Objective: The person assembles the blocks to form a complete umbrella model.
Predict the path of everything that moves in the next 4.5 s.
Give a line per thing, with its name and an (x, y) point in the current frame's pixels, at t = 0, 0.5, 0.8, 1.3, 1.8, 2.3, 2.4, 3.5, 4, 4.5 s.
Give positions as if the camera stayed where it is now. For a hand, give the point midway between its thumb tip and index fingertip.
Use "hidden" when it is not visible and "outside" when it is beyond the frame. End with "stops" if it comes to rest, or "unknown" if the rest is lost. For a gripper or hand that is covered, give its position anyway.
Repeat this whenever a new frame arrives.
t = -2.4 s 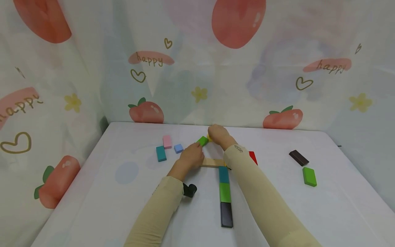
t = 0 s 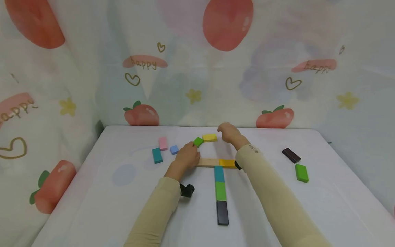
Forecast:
dark brown block: (291, 155) (291, 155) (291, 154) (290, 154) (283, 152) (258, 144) (256, 143) (235, 142) (229, 141) (225, 140)
left hand: (204, 150) (205, 150) (205, 150) (205, 151) (205, 151) (204, 148) (204, 147) (217, 143) stops
right hand: (229, 133) (265, 137) (280, 145) (298, 156) (291, 153) (268, 146) (265, 145) (245, 143) (240, 142) (236, 139)

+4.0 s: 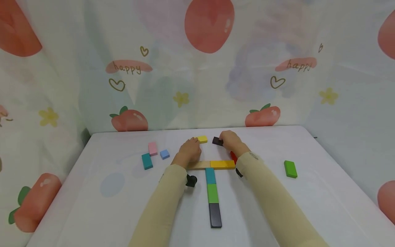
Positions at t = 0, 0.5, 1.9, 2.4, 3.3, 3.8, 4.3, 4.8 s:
right hand: (229, 142) (226, 140) (223, 140) (223, 139) (226, 140) (251, 144) (292, 165) (297, 171)

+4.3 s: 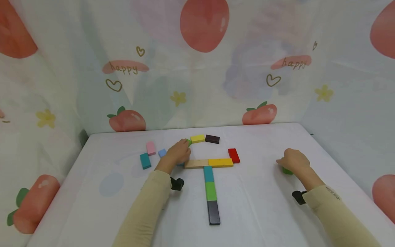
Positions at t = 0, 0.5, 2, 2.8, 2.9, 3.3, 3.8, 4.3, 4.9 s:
green block: (287, 169) (286, 162) (232, 139) (225, 140) stops
left hand: (197, 144) (196, 145) (196, 146) (195, 149) (196, 148) (213, 141) (219, 145) unknown
right hand: (289, 162) (293, 167) (241, 143) (233, 143) stops

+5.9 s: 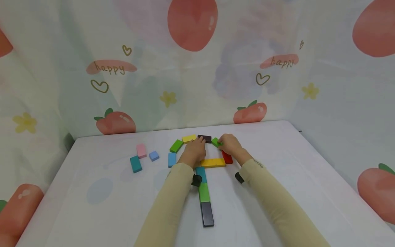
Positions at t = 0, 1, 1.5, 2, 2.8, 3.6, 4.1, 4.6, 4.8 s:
teal block: (136, 163) (136, 163) (136, 163) (136, 163) (136, 162) (146, 181) (162, 199) (182, 230) (188, 241)
right hand: (225, 145) (225, 145) (227, 141) (234, 144) (236, 158) (222, 172) (215, 182) (209, 201) (208, 215)

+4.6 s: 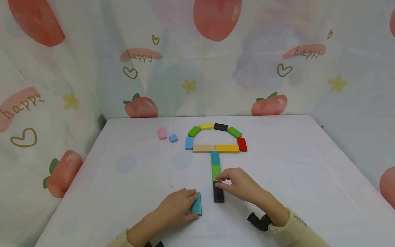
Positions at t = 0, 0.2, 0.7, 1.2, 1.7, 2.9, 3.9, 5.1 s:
teal block: (197, 204) (202, 214) (208, 222) (210, 221) (211, 220) (215, 216) stops
left hand: (205, 204) (210, 214) (218, 220) (221, 221) (220, 221) (222, 219) stops
right hand: (223, 182) (221, 194) (223, 216) (225, 221) (225, 220) (228, 212) stops

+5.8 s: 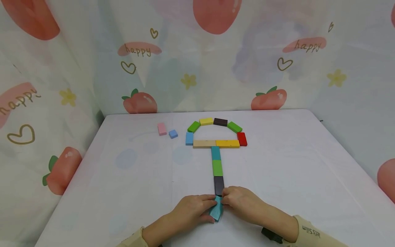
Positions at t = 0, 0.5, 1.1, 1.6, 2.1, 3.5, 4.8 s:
pink block: (162, 129) (162, 129) (162, 129) (162, 129) (163, 132) (171, 158) (181, 172)
left hand: (223, 211) (216, 196) (184, 150) (173, 135) (172, 141) (178, 163) (189, 174)
right hand: (230, 204) (231, 200) (230, 184) (227, 178) (226, 178) (227, 178) (221, 176)

